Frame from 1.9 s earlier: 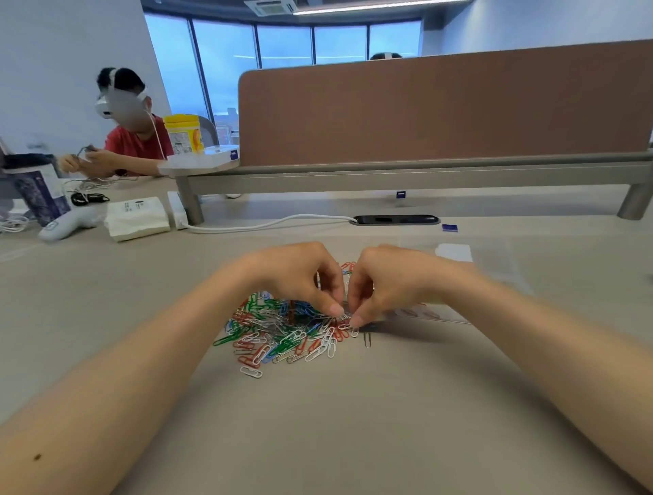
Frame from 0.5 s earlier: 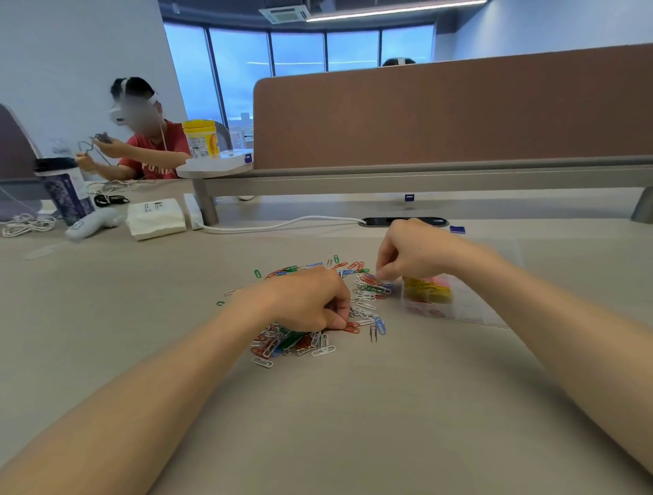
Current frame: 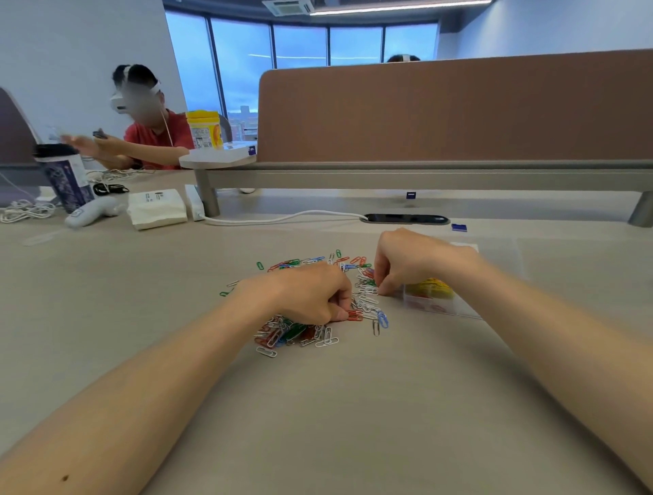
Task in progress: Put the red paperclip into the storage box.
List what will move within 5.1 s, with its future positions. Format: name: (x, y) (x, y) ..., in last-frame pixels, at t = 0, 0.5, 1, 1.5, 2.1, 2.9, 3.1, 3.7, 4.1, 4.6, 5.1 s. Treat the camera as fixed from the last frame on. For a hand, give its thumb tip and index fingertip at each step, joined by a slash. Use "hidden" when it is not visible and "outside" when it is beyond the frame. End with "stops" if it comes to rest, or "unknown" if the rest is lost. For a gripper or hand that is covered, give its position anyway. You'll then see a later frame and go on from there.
red paperclip: (353, 316) (354, 317) (397, 267) hidden hidden hidden hidden hidden hidden hidden hidden
red paperclip: hidden hidden hidden hidden hidden hidden (363, 263) (364, 256) (368, 252) stops
left hand: (345, 313)/(344, 313) (347, 312)/(340, 313) (390, 275)/(390, 278) (417, 280)/(421, 275) (338, 255)/(337, 255) (337, 258)/(335, 257) (339, 263)/(334, 262) (346, 270)/(340, 265) (342, 268)/(341, 266) (349, 258)/(344, 257) (346, 261)/(341, 261)
right hand: (377, 291)/(377, 287) (385, 276)/(388, 282) (434, 278)/(434, 281) (444, 279)/(437, 280) (371, 254)/(379, 255) (358, 260)/(359, 261) (365, 262)/(367, 264) (367, 256)/(369, 257) (370, 252)/(373, 254) (372, 249)/(373, 251) (372, 247)/(374, 250)

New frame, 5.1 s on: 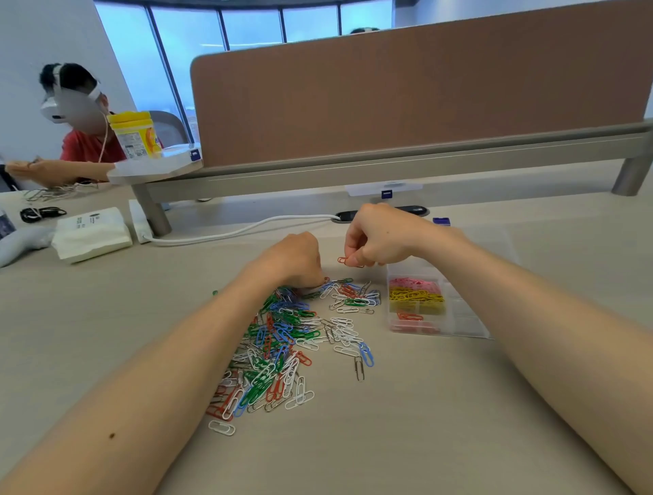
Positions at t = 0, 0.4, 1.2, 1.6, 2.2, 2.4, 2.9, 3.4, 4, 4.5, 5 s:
red paperclip: (343, 260) (374, 260) hidden hidden hidden hidden hidden hidden hidden hidden hidden
red paperclip: (326, 280) (336, 268) hidden hidden hidden hidden hidden hidden hidden hidden hidden
red paperclip: hidden hidden hidden hidden hidden hidden hidden (313, 283) (311, 279) (311, 269) hidden
left hand: (319, 276)/(313, 276) (323, 264)/(324, 271) (392, 267)/(385, 267) (338, 281)/(343, 273) (333, 283)/(332, 284) (332, 289)/(332, 285) (339, 300)/(328, 293) (313, 295)/(304, 294) (308, 287)/(307, 297) (296, 279)/(294, 291) (322, 260)/(300, 285)
right hand: (345, 260)/(348, 263) (380, 261)/(384, 265) (417, 297)/(415, 289) (350, 288)/(353, 283) (357, 285)/(356, 288) (359, 286)/(359, 290) (358, 290)/(359, 290) (330, 297)/(326, 293) (333, 299)/(335, 300) (337, 304)/(337, 308) (339, 287)/(336, 290)

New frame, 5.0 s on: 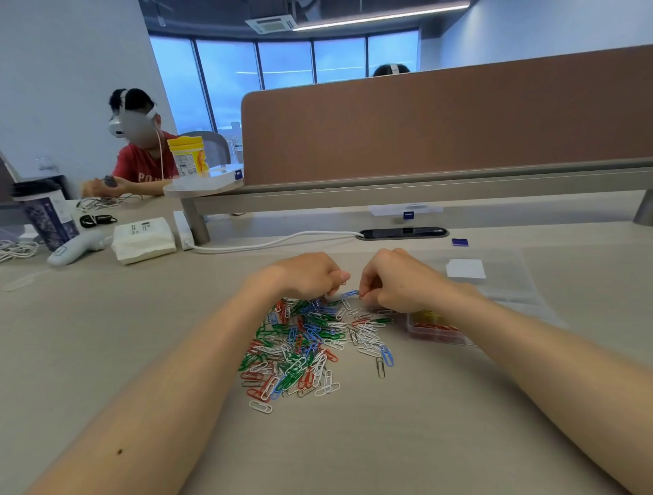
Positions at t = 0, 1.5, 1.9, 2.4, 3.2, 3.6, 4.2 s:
red paperclip: hidden hidden hidden hidden (366, 295) (433, 302) hidden
red paperclip: hidden (361, 304) (362, 303) (362, 303) (409, 297) hidden hidden
left hand: (350, 270)/(329, 291) (331, 324)/(330, 315) (329, 299)/(331, 300) (334, 306)/(331, 305) (351, 289)/(358, 297) (433, 301)/(428, 308) (435, 313)/(432, 297)
right hand: (364, 296)/(361, 298) (371, 295)/(369, 303) (369, 296)/(367, 303) (367, 296)/(366, 302) (411, 295)/(412, 298) (443, 319)/(442, 310) (447, 301)/(451, 300)

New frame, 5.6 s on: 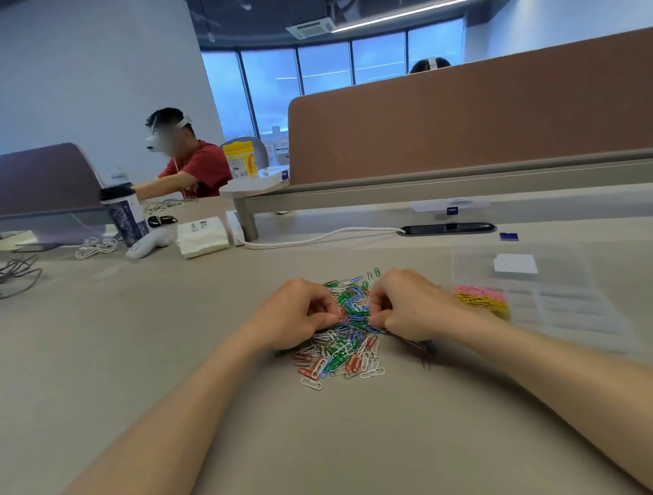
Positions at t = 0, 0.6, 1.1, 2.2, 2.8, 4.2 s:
red paperclip: hidden (347, 319) (353, 311) (353, 314) hidden (383, 273)
left hand: (337, 318)/(337, 321) (341, 312)/(344, 309) (315, 351)/(311, 341) (309, 333)/(315, 331) (314, 347)/(321, 341) (343, 309)/(345, 304)
right hand: (373, 315)/(378, 322) (347, 317)/(341, 311) (356, 311)/(352, 309) (358, 313)/(353, 308) (356, 314)/(352, 311) (387, 274)/(382, 277)

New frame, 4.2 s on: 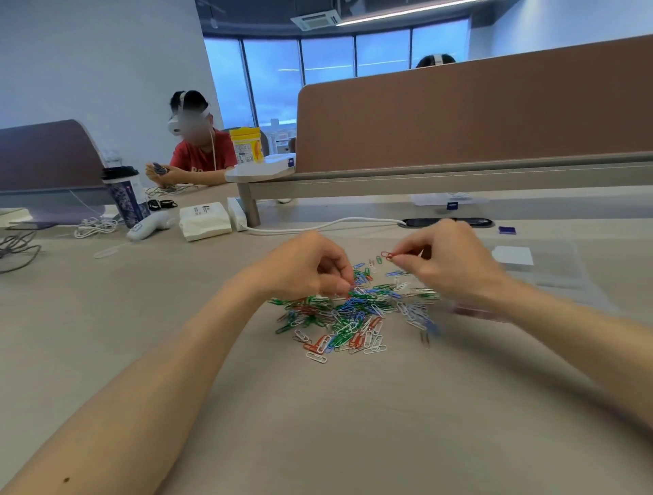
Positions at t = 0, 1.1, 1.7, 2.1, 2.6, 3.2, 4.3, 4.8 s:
red paperclip: hidden hidden hidden hidden hidden hidden (303, 260) (352, 252)
left hand: (347, 288)/(350, 283) (397, 249)/(397, 249) (326, 271)/(321, 268) (318, 272)/(316, 273) (312, 275)/(313, 265) (319, 285)/(308, 280) (288, 264)/(297, 258) (341, 254)/(346, 248)
right hand: (391, 256)/(387, 259) (446, 269)/(444, 271) (362, 271)/(368, 272) (331, 278)/(324, 270) (327, 281)/(328, 279) (323, 275)/(321, 270) (313, 274)/(316, 272) (381, 250)/(377, 248)

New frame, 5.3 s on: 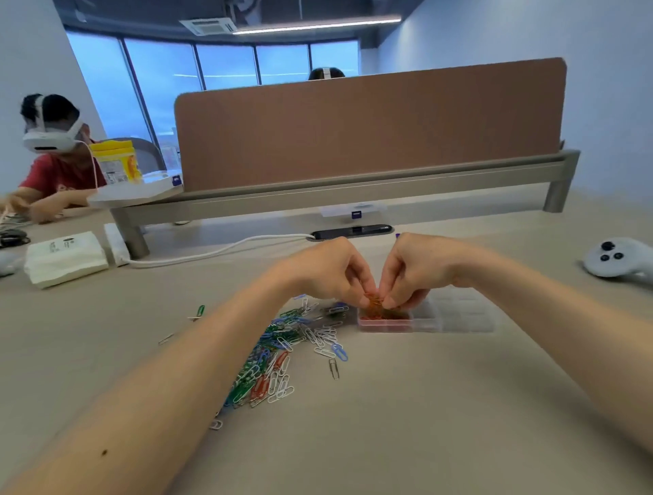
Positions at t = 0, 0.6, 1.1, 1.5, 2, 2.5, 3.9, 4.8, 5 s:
linked red paperclips: hidden hidden hidden hidden hidden (208, 328) (258, 280) (387, 315) (383, 318)
red paperclip: hidden hidden hidden hidden hidden (195, 327) (245, 296) (373, 318) hidden
left hand: (364, 303)/(373, 296) (324, 288)/(329, 279) (219, 318)/(214, 312) (202, 349)/(201, 329) (192, 344)/(200, 334) (188, 332)/(195, 325) (235, 300)/(234, 289) (369, 313)/(370, 300) (368, 305)/(364, 297)
right hand: (388, 307)/(383, 300) (342, 281)/(345, 280) (238, 316)/(241, 313) (225, 346)/(217, 320) (206, 343)/(196, 333) (212, 328)/(209, 325) (262, 276)/(268, 281) (389, 311)/(386, 310) (383, 310)/(385, 312)

